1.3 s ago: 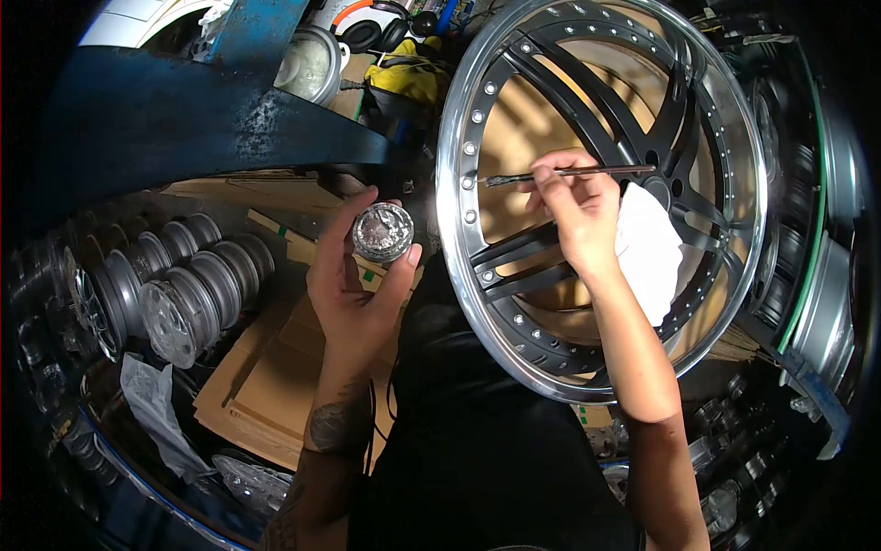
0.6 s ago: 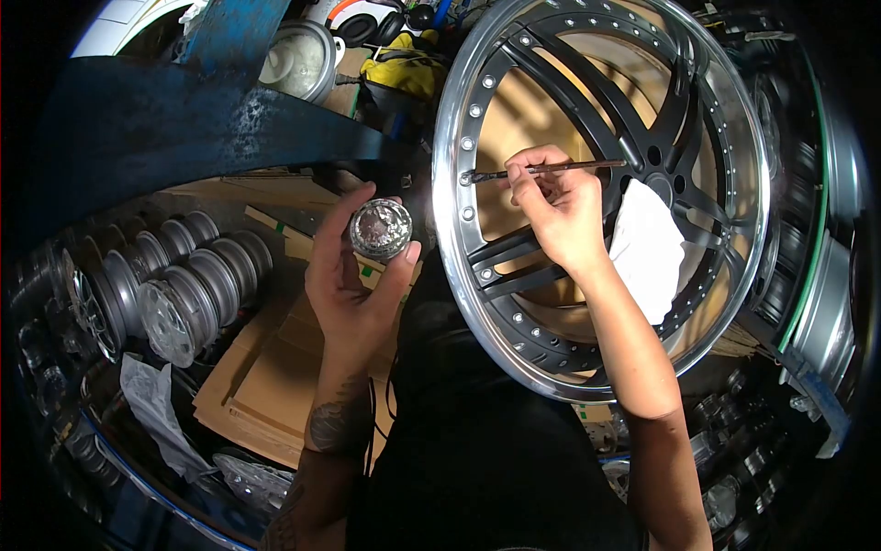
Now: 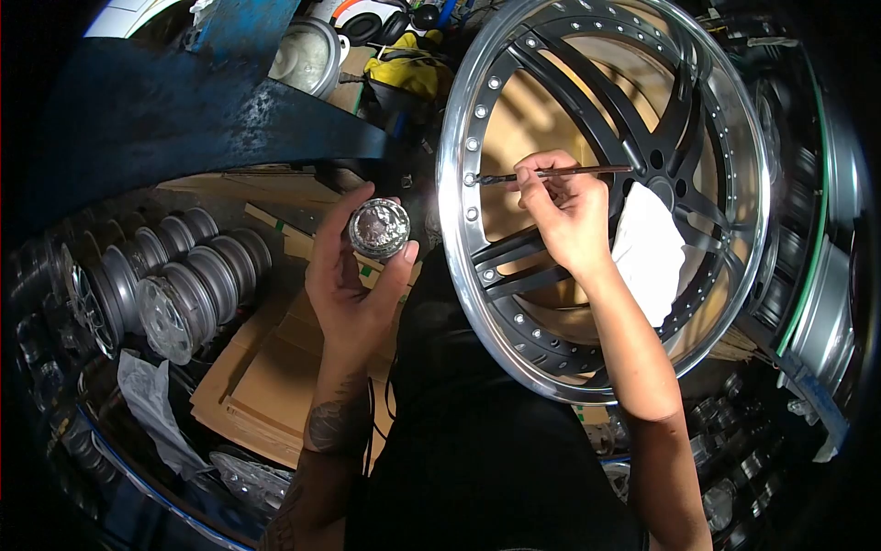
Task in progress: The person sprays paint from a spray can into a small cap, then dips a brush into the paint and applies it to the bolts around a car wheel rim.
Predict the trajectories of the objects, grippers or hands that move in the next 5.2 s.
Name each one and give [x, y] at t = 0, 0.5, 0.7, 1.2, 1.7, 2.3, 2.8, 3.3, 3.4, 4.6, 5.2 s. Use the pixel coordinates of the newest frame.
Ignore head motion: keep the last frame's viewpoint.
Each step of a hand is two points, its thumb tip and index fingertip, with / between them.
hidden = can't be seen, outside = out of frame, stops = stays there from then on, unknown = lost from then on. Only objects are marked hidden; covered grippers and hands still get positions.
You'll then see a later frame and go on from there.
small round cap with silver paint: [379, 229] [375, 228] [375, 227] [375, 225] [379, 226] [380, 223] [379, 215] [419, 186] [427, 181] [447, 179] [398, 165]
thin brown paintbrush: [553, 174] [554, 172] [555, 174] [552, 175] [555, 174] [556, 175] [557, 172] [628, 166] [636, 183] [619, 207] [581, 152]
left hand: [410, 249]/[369, 189] [406, 249]/[366, 189] [405, 248]/[365, 189] [407, 246]/[366, 187] [408, 246]/[368, 189] [409, 242]/[369, 184] [410, 238]/[371, 177] [445, 213]/[415, 141] [448, 211]/[422, 136] [452, 204]/[442, 125] [434, 191]/[387, 119]
right hand: [522, 177]/[520, 176] [523, 175]/[520, 174] [522, 174]/[519, 176] [517, 178]/[514, 177] [521, 175]/[518, 175] [522, 177]/[520, 177] [524, 172]/[521, 172] [612, 161]/[602, 152] [621, 178]/[612, 164] [574, 202]/[578, 179] [552, 147]/[546, 141]

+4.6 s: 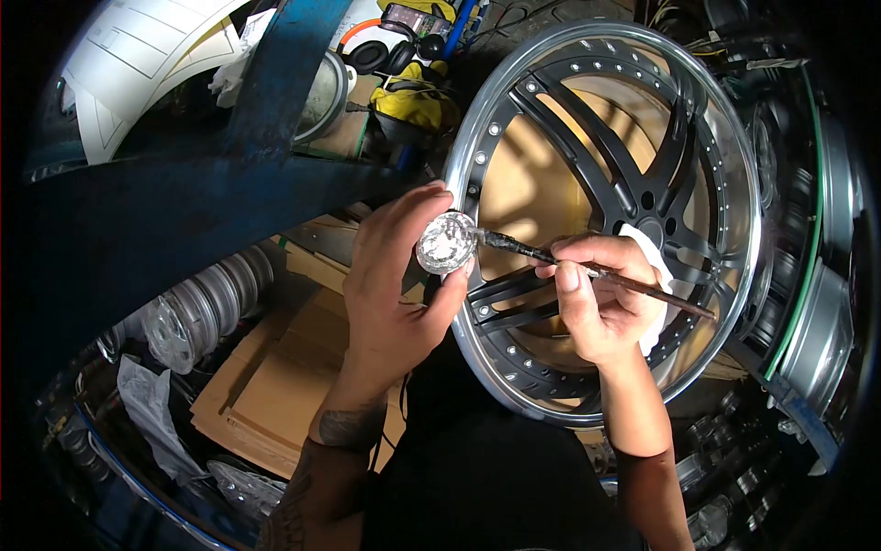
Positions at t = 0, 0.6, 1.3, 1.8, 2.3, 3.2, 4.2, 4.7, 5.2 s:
small round cap with silver paint: [446, 242] [403, 227] [409, 222] [413, 219] [460, 190] [415, 183] stops
thin brown paintbrush: [595, 273] [571, 205] [551, 200] [588, 185] [613, 229] [615, 159] [573, 139] stops
left hand: [450, 262]/[443, 196] [435, 251]/[394, 184] unknown
right hand: [555, 268]/[560, 248] [544, 200]/[539, 194] [519, 199]/[517, 193] [569, 178]/[563, 170] [586, 227]/[588, 207] [612, 151]/[600, 145] [543, 134]/[540, 134] stops

